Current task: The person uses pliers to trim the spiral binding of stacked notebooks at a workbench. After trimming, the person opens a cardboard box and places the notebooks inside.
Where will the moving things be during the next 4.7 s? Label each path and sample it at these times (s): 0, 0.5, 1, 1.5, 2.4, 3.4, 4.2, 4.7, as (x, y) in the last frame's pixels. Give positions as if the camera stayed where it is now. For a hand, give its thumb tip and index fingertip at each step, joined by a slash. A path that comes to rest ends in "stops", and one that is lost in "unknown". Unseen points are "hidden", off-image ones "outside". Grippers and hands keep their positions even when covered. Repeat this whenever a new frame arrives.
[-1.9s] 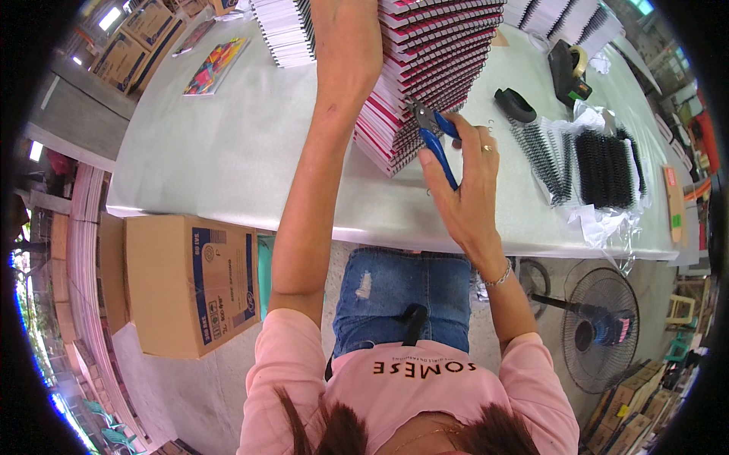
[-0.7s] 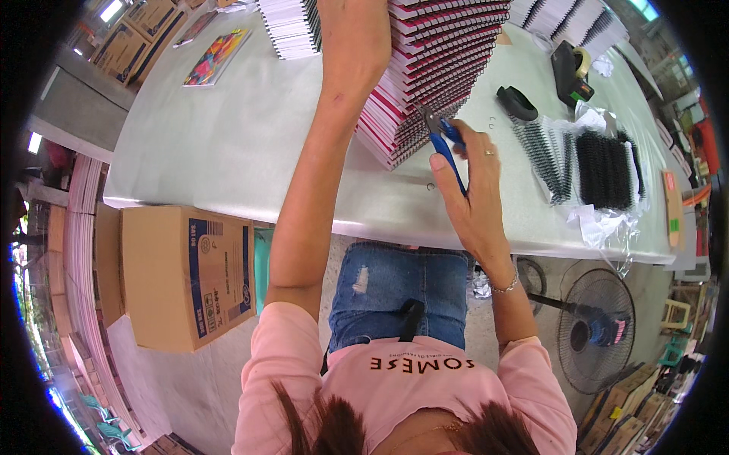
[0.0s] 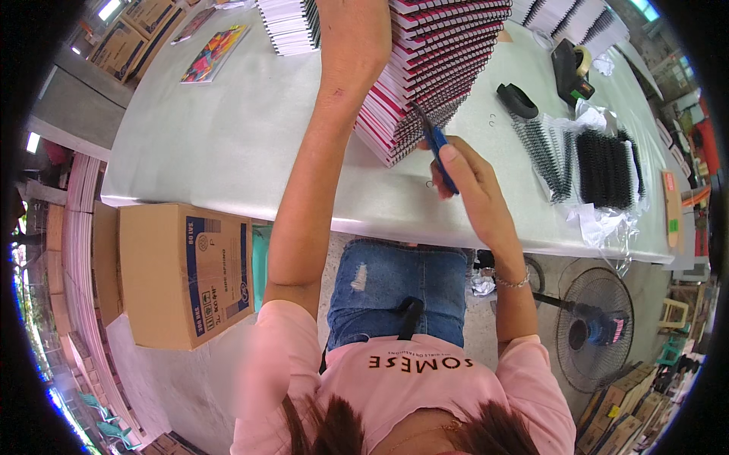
blue-handled cutting pliers: (436, 143) (437, 142) (440, 147) (428, 160) (418, 151) (413, 165) (418, 164) (409, 159)
right hand: (439, 153)/(428, 148) (428, 162)/(448, 128) (425, 169)/(445, 133) (433, 158)/(404, 176) (408, 169)/(424, 143) (424, 159)/(395, 174) (405, 182)/(432, 148) (411, 172)/(403, 173)

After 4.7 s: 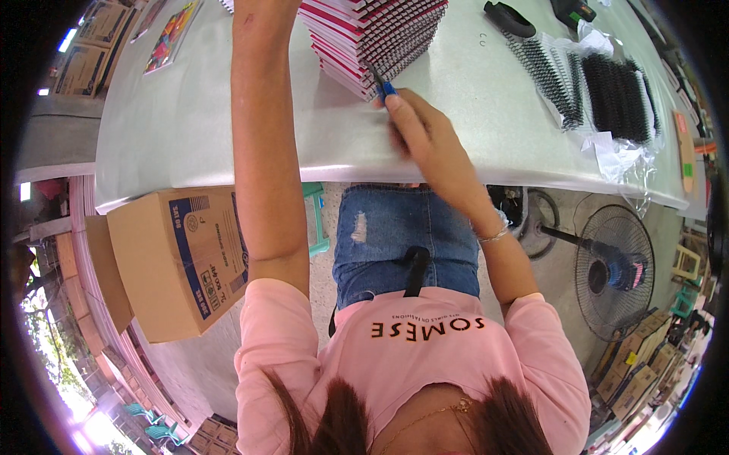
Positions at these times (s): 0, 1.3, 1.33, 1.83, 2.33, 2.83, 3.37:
blue-handled cutting pliers: (386, 89) (407, 96) (407, 97) (401, 97) (402, 101) (405, 97) (400, 102)
right hand: (390, 102)/(383, 106) (396, 114)/(415, 79) (397, 115)/(417, 79) (389, 109)/(404, 86) (391, 108)/(399, 97) (395, 115)/(413, 81) (392, 119)/(408, 85)

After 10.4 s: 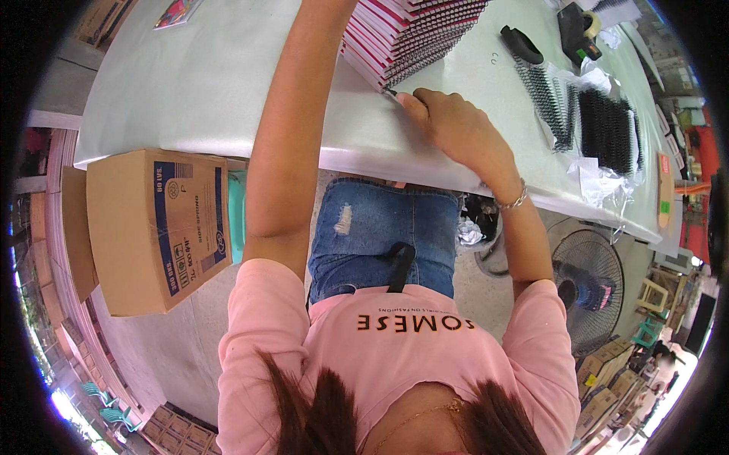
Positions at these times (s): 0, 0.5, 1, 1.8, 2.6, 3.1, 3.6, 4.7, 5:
blue-handled cutting pliers: (398, 98) (407, 108) (426, 113) (507, 95) stops
tall stack of pink spiral notebooks: (408, 32) (408, 32) (408, 32) outside outside outside outside outside outside
small black pouch: (522, 45) (522, 45) (522, 45) (522, 45) (522, 45) (522, 45) (522, 45) (473, 87) (471, 80)
bunch of loose black spiral coils: (547, 102) (547, 102) (547, 102) (547, 102) (547, 102) (547, 102) (547, 102) (547, 102) (569, 116)
right hand: (399, 108)/(419, 107) (402, 117)/(424, 104) (400, 98)/(424, 115) (386, 103)/(449, 60) (377, 76)/(435, 32) (367, 16)/outside outside (458, 58)/(465, 50) (517, 84)/(526, 71)

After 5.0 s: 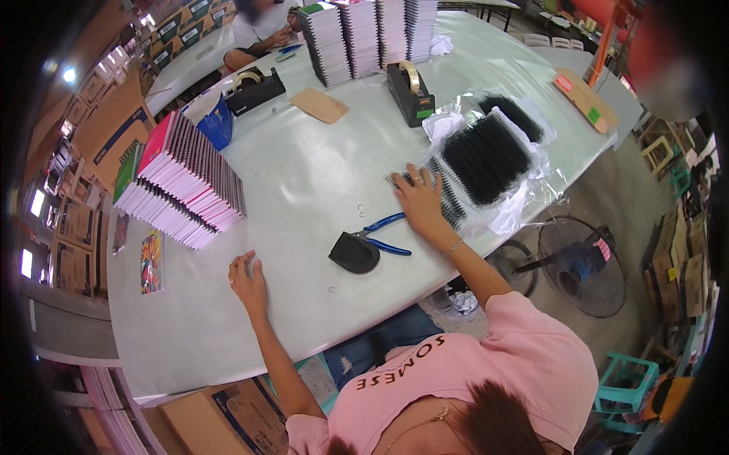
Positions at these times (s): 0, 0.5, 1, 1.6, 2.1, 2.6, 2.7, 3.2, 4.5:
bunch of loose black spiral coils: (437, 193) (441, 179) (472, 174) (427, 217) stops
brown cardboard box with blue print: (226, 423) (226, 423) (219, 436) (212, 437) (232, 427) (233, 429) (231, 430) (226, 430) (223, 422)
left hand: (256, 264)/(251, 255) (266, 320)/(257, 309) (229, 423)/(215, 421) (263, 452)/(260, 450) (231, 435)/(227, 434) (240, 435)/(229, 435) (243, 436)/(228, 435) (218, 432)/(214, 435) (209, 430)/(209, 427)
right hand: (395, 193)/(394, 175) (431, 170)/(421, 153) (423, 151)/(424, 127) (225, 355)/(217, 350) (234, 422)/(211, 417) (223, 408)/(207, 415) (222, 407)/(209, 419) (221, 406)/(206, 407) (182, 358)/(187, 358)

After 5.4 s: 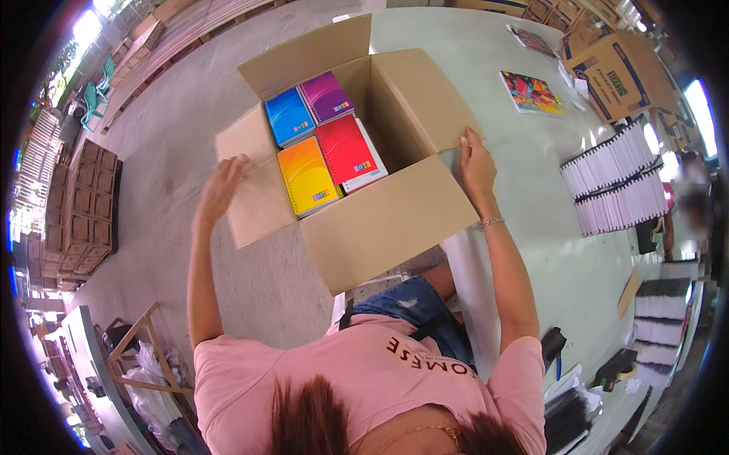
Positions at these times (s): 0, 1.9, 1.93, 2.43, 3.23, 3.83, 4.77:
small stack of red notebooks: (350, 152) (347, 158) (346, 158) (343, 161) (348, 158) (443, 104) (603, 367)
left hand: (243, 157)/(244, 161) (303, 120)/(289, 110) (301, 120)/(288, 110) (296, 119)/(289, 112) (311, 128)/(291, 113) (312, 119)/(298, 104) (286, 114)/(273, 99)
right hand: (463, 138)/(468, 130) (344, 120)/(339, 144) (343, 119)/(340, 144) (365, 120)/(351, 153) (342, 142)/(339, 153) (460, 83)/(433, 80) (619, 362)/(609, 361)

